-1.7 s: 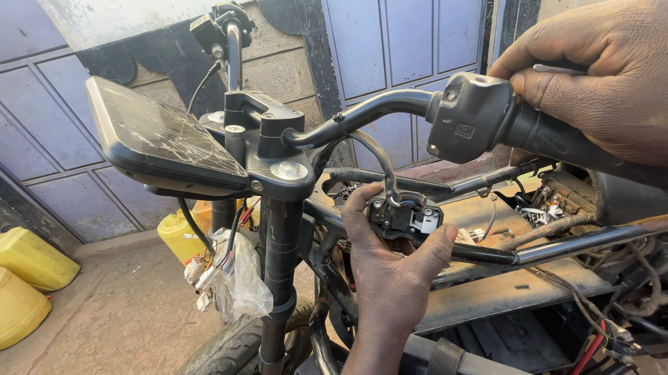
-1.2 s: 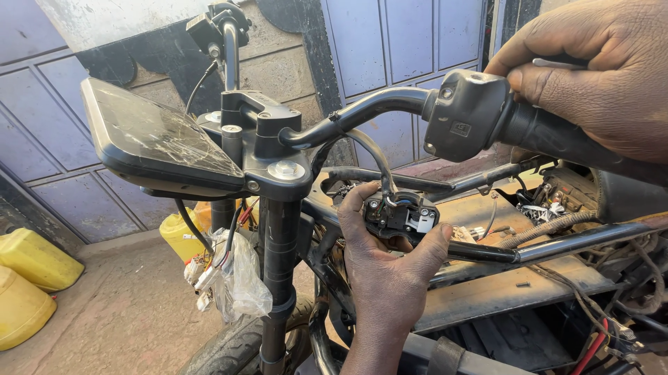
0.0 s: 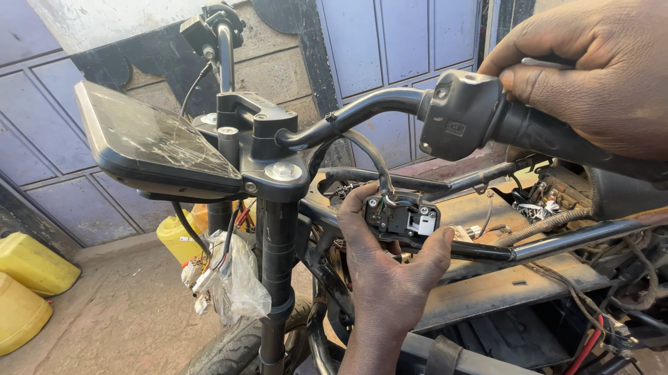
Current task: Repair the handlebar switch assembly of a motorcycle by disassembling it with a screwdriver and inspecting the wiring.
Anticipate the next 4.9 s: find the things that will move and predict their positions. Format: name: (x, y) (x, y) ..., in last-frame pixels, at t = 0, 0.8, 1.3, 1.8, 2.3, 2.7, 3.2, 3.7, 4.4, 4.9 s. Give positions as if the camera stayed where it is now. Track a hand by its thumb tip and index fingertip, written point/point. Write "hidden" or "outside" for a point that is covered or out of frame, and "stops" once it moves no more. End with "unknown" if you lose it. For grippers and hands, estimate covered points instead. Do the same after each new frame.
black wired switch housing half: (402, 219) (356, 231) (362, 232) (369, 231) (364, 231) (377, 229) (376, 230) (369, 233) (406, 218) (396, 218)
black-handled screwdriver: (548, 63) (436, 245) (440, 290) (430, 291) (442, 238) (445, 282) hidden hidden (463, 261) hidden
left hand: (445, 232)/(383, 187) (312, 228)/(373, 192) (312, 225)/(395, 194) (318, 230)/(392, 191) (316, 227)/(399, 223) (325, 230)/(393, 199) (330, 233)/(393, 208) (322, 230)/(403, 221) (400, 244)/(392, 185) (437, 225)/(363, 182)
right hand: (507, 73)/(483, 89) (390, 254)/(368, 209) (389, 268)/(392, 218) (391, 258)/(401, 238) (400, 236)/(381, 208) (397, 258)/(412, 223) (408, 252)/(394, 205) (408, 238)/(389, 206) (420, 242)/(430, 221) (411, 184)/(396, 183)

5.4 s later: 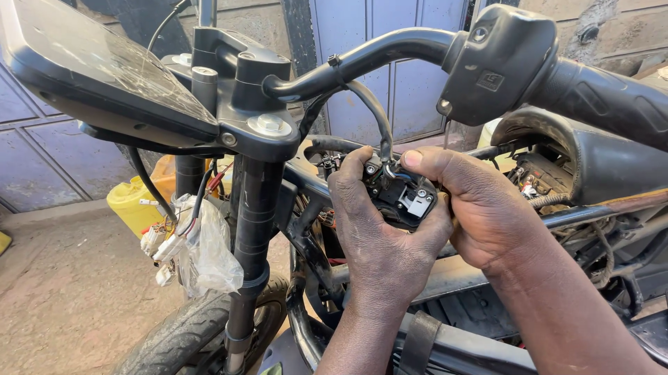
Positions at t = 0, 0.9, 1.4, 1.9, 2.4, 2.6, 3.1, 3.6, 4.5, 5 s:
black wired switch housing half: (400, 195) (413, 188) (403, 188) (385, 191) (386, 177) (396, 188) (381, 187) (382, 194) (375, 192) (371, 184)
left hand: (438, 198)/(366, 152) (450, 199)/(370, 149) (456, 208)/(382, 160) (410, 215)/(367, 147) (355, 160)/(370, 157) (361, 173)/(391, 171) (347, 173)/(372, 169) (342, 172)/(387, 175) (350, 172)/(369, 176) (345, 173)/(360, 167)
right hand: (409, 161)/(382, 154) (447, 151)/(410, 161) (503, 288)/(482, 309) (491, 292)/(473, 313) (482, 294)/(468, 317) (482, 293)/(469, 318) (480, 296)/(467, 319) (476, 298)/(468, 323) (468, 301)/(464, 322) (465, 302)/(462, 322)

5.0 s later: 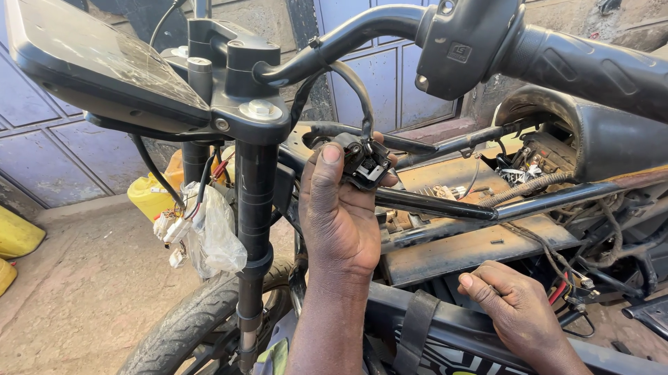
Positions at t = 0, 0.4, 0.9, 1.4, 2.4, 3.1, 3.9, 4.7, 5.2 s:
black wired switch housing half: (361, 161) (375, 170) (396, 161) (389, 160) (376, 171) (358, 164) stops
black-handled screwdriver: hidden hidden (480, 251) (436, 205) (483, 253) (463, 216) (463, 202) (447, 194) (449, 191)
left hand: (334, 151)/(350, 146) (343, 154)/(360, 150) (361, 156)/(372, 143) (372, 160)/(368, 144) (318, 155)/(371, 140) (395, 181)/(355, 142) (398, 180)/(354, 143) (392, 178)/(351, 145) (392, 179)/(349, 146)
right hand: (465, 279)/(463, 299) (464, 281)/(462, 299) (464, 216)/(440, 213) (423, 165)/(404, 174) (490, 278)/(462, 218) (474, 233)/(467, 196) (470, 214)/(459, 193) (463, 194)/(436, 199) (466, 186)/(447, 188)

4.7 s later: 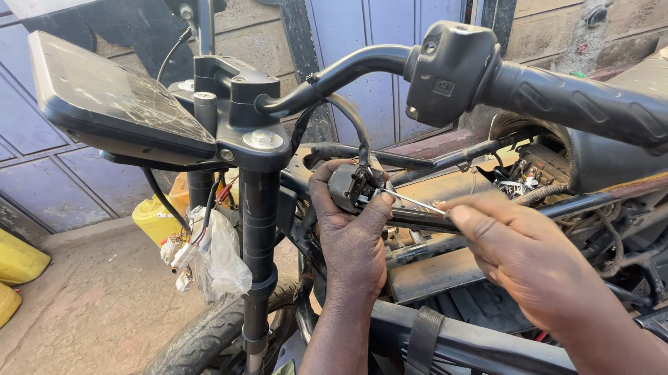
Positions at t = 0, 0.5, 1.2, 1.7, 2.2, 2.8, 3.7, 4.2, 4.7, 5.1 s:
black-handled screwdriver: (444, 213) (445, 210) (446, 205) (449, 205) (455, 203) (447, 208) (456, 202) (452, 204) (528, 216) (455, 211)
left hand: (389, 198)/(349, 168) (390, 200)/(348, 169) (387, 198)/(349, 170) (388, 199)/(349, 171) (390, 200)/(352, 170) (384, 197)/(351, 175) (382, 191)/(351, 176) (383, 190)/(356, 177) (396, 198)/(383, 192) (397, 197)/(379, 188)
right hand: (458, 212)/(433, 217) (461, 205)/(444, 206) (460, 208)/(446, 202) (456, 215)/(449, 204) (461, 213)/(456, 200) (462, 205)/(447, 205) (456, 209)/(456, 189) (468, 200)/(455, 198) (496, 216)/(502, 207) (429, 218)/(419, 204)

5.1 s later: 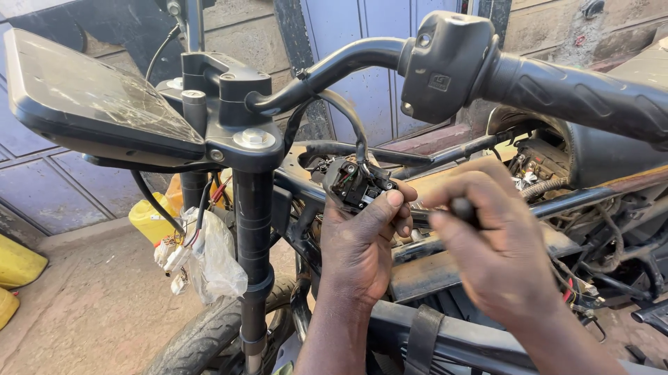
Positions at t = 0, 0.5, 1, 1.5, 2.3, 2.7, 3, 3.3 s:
black wired switch housing half: (356, 184) (351, 180) (358, 174) (391, 179) hidden hidden hidden hidden
black-handled screwdriver: (461, 209) hidden hidden hidden hidden outside outside outside
left hand: (400, 195)/(381, 186) (392, 192)/(382, 191) (386, 184)/(379, 184) (452, 228)/(447, 221) outside outside outside outside
right hand: (433, 218)/(423, 203) (395, 200)/(398, 186) (406, 192)/(407, 192) (478, 269)/(479, 295) outside outside outside outside

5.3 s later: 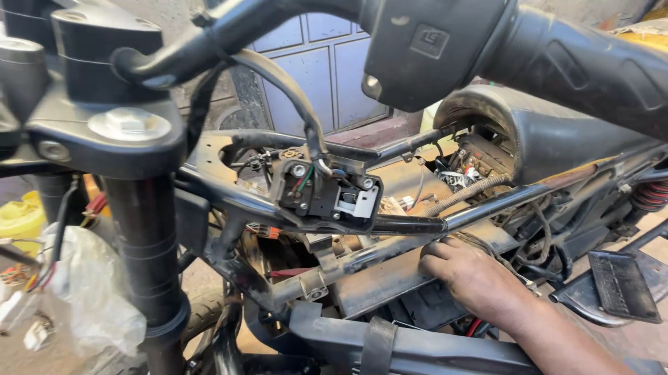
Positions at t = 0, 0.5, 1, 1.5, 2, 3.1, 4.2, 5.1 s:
black wired switch housing half: (326, 194) (326, 194) (326, 194) (326, 194) (311, 194) (295, 189) (301, 192) (305, 195)
black-handled screwdriver: hidden hidden hidden (457, 319) (469, 295) (378, 249) (376, 241) (412, 245)
right hand: (445, 277)/(428, 274) (459, 256)/(440, 253) (460, 360)/(461, 371) (464, 319)/(461, 322) (479, 296)/(464, 284) (377, 268)/(375, 229) (403, 253)/(403, 248) (419, 270)/(388, 219)

